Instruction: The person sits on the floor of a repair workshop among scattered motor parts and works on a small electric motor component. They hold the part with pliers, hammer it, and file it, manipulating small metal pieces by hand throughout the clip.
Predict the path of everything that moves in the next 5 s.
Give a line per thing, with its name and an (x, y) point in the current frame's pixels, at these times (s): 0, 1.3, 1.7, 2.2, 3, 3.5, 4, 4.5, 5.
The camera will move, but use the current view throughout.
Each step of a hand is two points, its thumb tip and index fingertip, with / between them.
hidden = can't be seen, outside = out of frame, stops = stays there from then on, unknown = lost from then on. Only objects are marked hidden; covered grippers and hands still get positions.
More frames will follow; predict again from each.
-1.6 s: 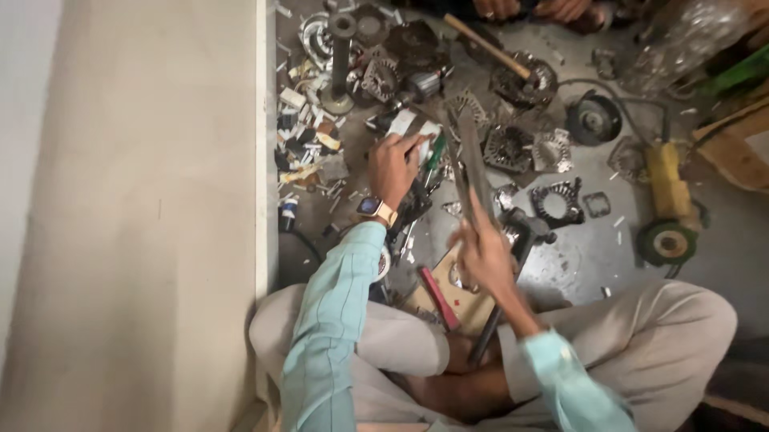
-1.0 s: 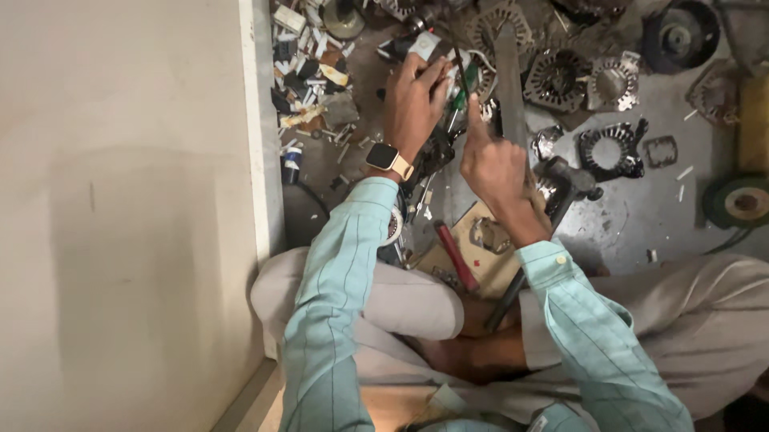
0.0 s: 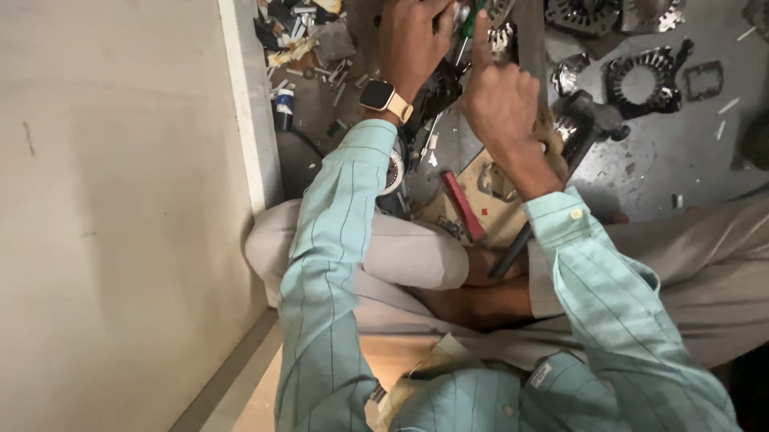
long flat metal file: hidden hidden (466, 26) (474, 35) (496, 85) (508, 112) (519, 68) (486, 30) outside
small copper-brown motor component: hidden hidden (463, 2) (462, 0) outside outside outside outside outside
right hand: (482, 79)/(492, 10) (472, 102)/(490, 40) (469, 97)/(483, 34) (473, 126)/(490, 60) (531, 139)/(534, 100) (507, 169)/(516, 136) (512, 132)/(527, 87) (481, 95)/(495, 39) (475, 71)/(489, 5)

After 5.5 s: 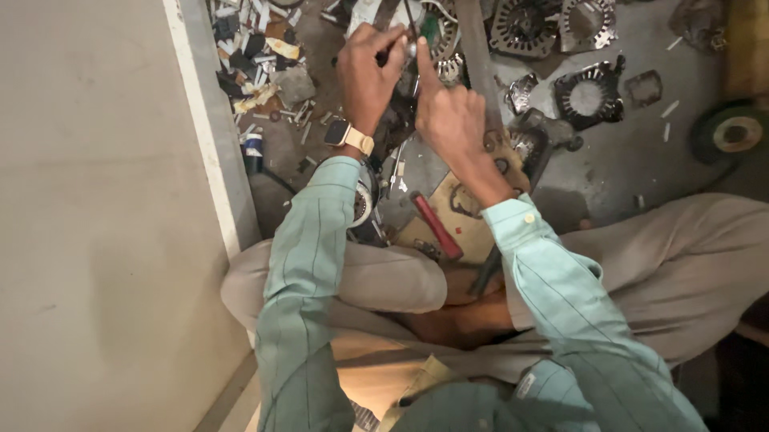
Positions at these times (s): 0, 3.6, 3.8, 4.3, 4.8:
long flat metal file: (417, 32) hidden (419, 78) (422, 78) (466, 116)
left hand: (401, 39)/(400, 22) (396, 47)/(390, 45) (396, 46)/(393, 38) (398, 46)/(395, 36) (397, 45)/(394, 31)
right hand: (429, 98)/(430, 41) (425, 102)/(419, 47) (431, 132)/(425, 78) (433, 132)/(429, 79) (456, 153)/(470, 114)

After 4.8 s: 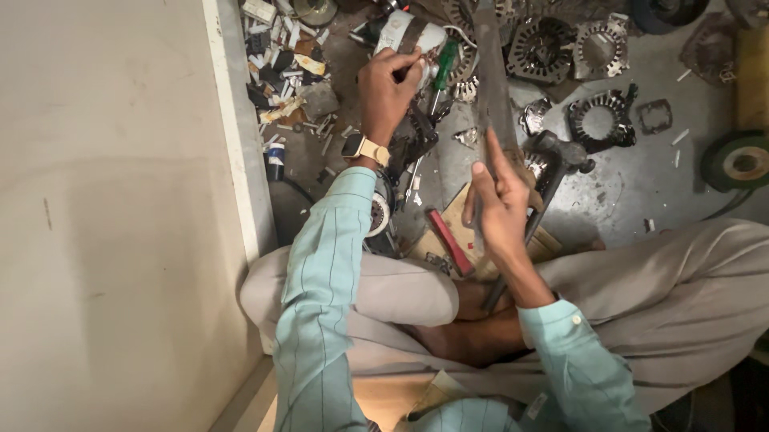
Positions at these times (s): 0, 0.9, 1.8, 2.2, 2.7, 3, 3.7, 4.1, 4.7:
long flat metal file: (485, 132) (486, 161) (489, 176) hidden hidden hidden hidden hidden hidden
small copper-brown motor component: (422, 55) (430, 63) (420, 57) (422, 57) (412, 59) (405, 23) (423, 38) (431, 54) (437, 62)
left hand: (420, 62)/(418, 50) (425, 66)/(414, 43) (416, 62)/(412, 54) (415, 62)/(410, 53) (393, 53)/(392, 44) (398, 57)/(392, 41) (411, 60)/(405, 46) (411, 63)/(409, 50) (418, 66)/(417, 53)
right hand: (475, 166)/(488, 130) (494, 196)/(486, 166) (492, 200)/(481, 175) (604, 202)/(538, 182) (566, 199)/(521, 191) (563, 199)/(520, 191) stops

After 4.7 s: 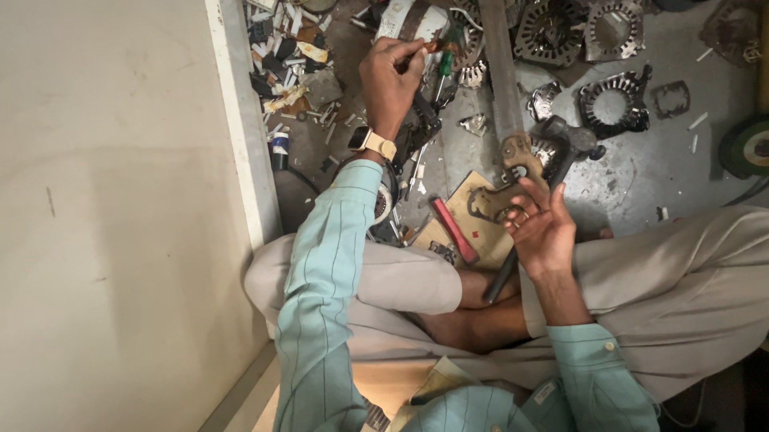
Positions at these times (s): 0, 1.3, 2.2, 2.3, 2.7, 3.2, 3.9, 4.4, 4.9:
right hand: (565, 188)/(525, 182) (563, 189)/(523, 183) (545, 145)/(522, 141) (561, 101)/(537, 100) (558, 165)/(538, 164) (547, 173)/(528, 173) (537, 176)/(520, 175) (528, 176)/(514, 175) (475, 134)/(487, 122)

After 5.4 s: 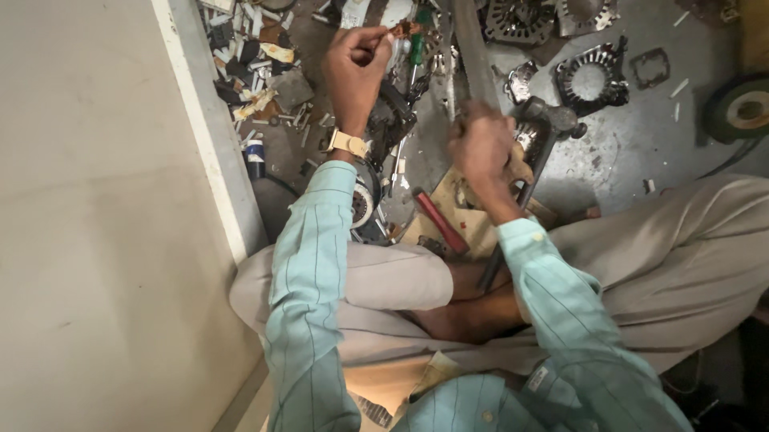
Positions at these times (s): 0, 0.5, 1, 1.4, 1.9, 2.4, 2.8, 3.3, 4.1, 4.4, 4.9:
long flat metal file: (453, 84) (443, 89) (485, 142) (492, 125) (492, 116) (500, 111) (465, 122) (409, 98) (392, 77) (390, 71) (405, 125)
small copper-brown motor component: (405, 29) (401, 27) (388, 23) (378, 30) (380, 92) (346, 47) (397, 48) (394, 47) (401, 46) stops
left hand: (387, 38)/(384, 30) (383, 38)/(377, 30) (366, 36)/(361, 27) (358, 42)/(346, 34) (359, 102)/(351, 94) (334, 62)/(326, 59) (377, 58)/(373, 48) stops
right hand: (460, 124)/(464, 105) (438, 132)/(454, 112) (460, 182)/(465, 180) (448, 190)/(460, 181) (445, 186)/(454, 179) (457, 179)/(464, 174) (453, 183)/(461, 173) (429, 149)/(433, 120) (405, 88)/(405, 51) (405, 86)/(405, 52) (437, 170)/(440, 140)

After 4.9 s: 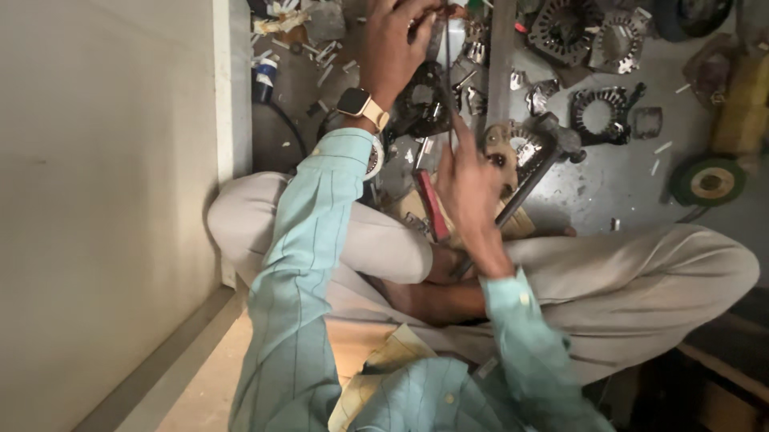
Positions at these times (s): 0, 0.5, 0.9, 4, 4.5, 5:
long flat metal file: (449, 84) (479, 116) (472, 64) hidden hidden (440, 73)
right hand: (448, 147)/(461, 119) (475, 178)/(485, 153) (472, 122)/(479, 83) (451, 102)/(454, 105) (631, 87)/(608, 56) (574, 160)/(567, 152)

